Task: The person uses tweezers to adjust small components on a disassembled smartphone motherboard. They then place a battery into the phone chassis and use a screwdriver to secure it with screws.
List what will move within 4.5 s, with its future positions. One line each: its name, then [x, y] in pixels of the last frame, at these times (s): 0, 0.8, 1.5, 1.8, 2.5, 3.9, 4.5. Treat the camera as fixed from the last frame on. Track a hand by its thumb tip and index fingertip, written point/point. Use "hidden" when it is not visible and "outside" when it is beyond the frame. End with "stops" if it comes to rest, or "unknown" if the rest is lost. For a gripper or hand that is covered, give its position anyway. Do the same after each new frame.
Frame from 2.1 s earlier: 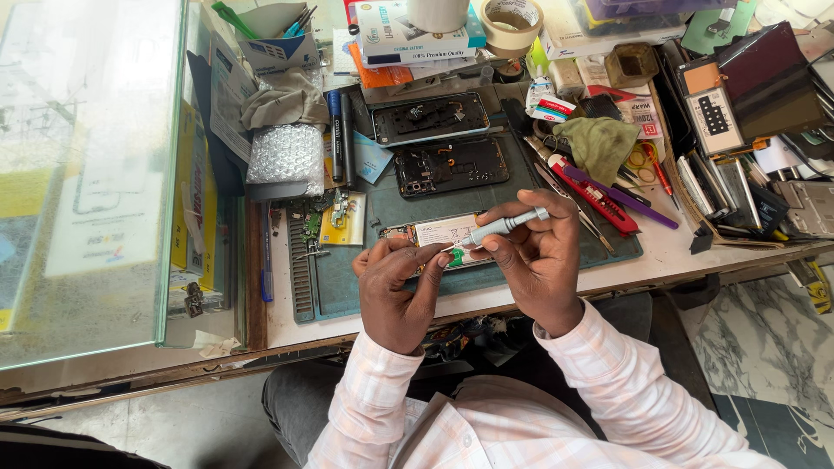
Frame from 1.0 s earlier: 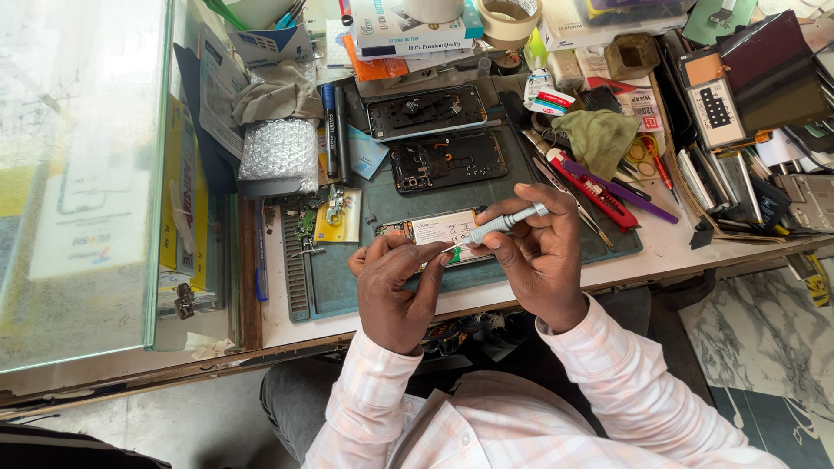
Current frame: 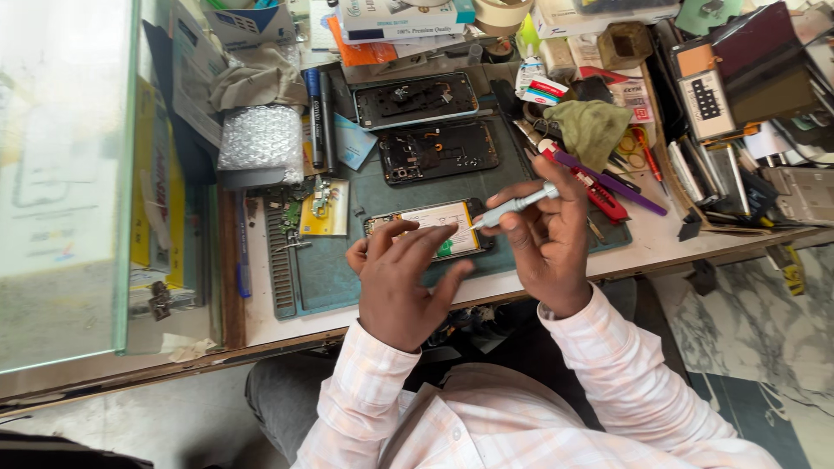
left hand: [471, 267]/[454, 226] [491, 315]/[478, 226] [489, 311]/[478, 227] [489, 310]/[477, 228] [492, 314]/[479, 229] [488, 314]/[476, 233] [485, 311]/[474, 232]
right hand: [506, 220]/[539, 159] [514, 207]/[536, 167] [505, 212]/[522, 171] [495, 213]/[512, 178] [496, 210]/[510, 164] [501, 222]/[505, 170] [501, 219]/[494, 166]

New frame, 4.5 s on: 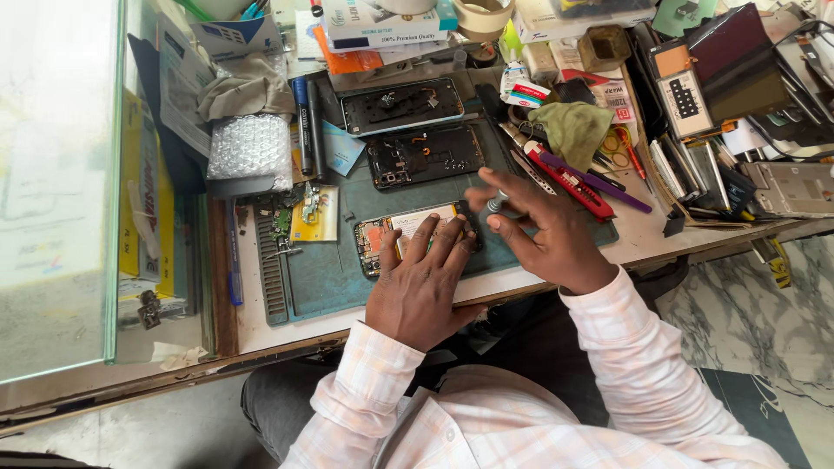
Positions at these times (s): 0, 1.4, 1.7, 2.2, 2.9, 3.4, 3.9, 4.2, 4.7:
light blue-grey precision screwdriver: [494, 205] [498, 208] [525, 152] [487, 134] [504, 196] [490, 210] [511, 211] [478, 249] [473, 255]
left hand: [477, 315]/[464, 237] [481, 317]/[467, 234] [480, 317]/[466, 235] [477, 316]/[464, 234] [456, 261]/[437, 227] [438, 254]/[434, 243] [430, 253]/[435, 245] [434, 255]/[434, 251] [440, 264]/[438, 260]
right hand: [490, 223]/[482, 172] [482, 224]/[490, 172] [502, 164]/[531, 109] [474, 148]/[486, 103] [491, 211]/[522, 155] [477, 224]/[504, 168] [491, 223]/[502, 172] [450, 257]/[451, 244] [457, 265]/[455, 250]

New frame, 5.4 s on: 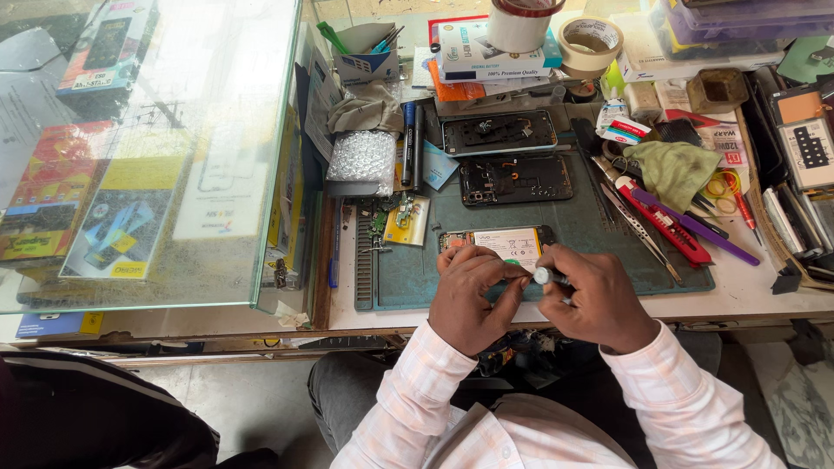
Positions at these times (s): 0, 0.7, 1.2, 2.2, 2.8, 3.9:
light blue-grey precision screwdriver: [550, 276] [546, 330] [585, 257] [565, 255] stops
left hand: [519, 286]/[522, 278] [508, 264]/[513, 269] [512, 266]/[518, 270] [512, 276]/[515, 279] [508, 281]/[512, 287] [510, 284]/[512, 283]
right hand: [547, 285]/[546, 273] [522, 347]/[528, 332] [567, 274]/[569, 247] [560, 268]/[558, 241] [559, 274]/[556, 244] [559, 265]/[565, 236]

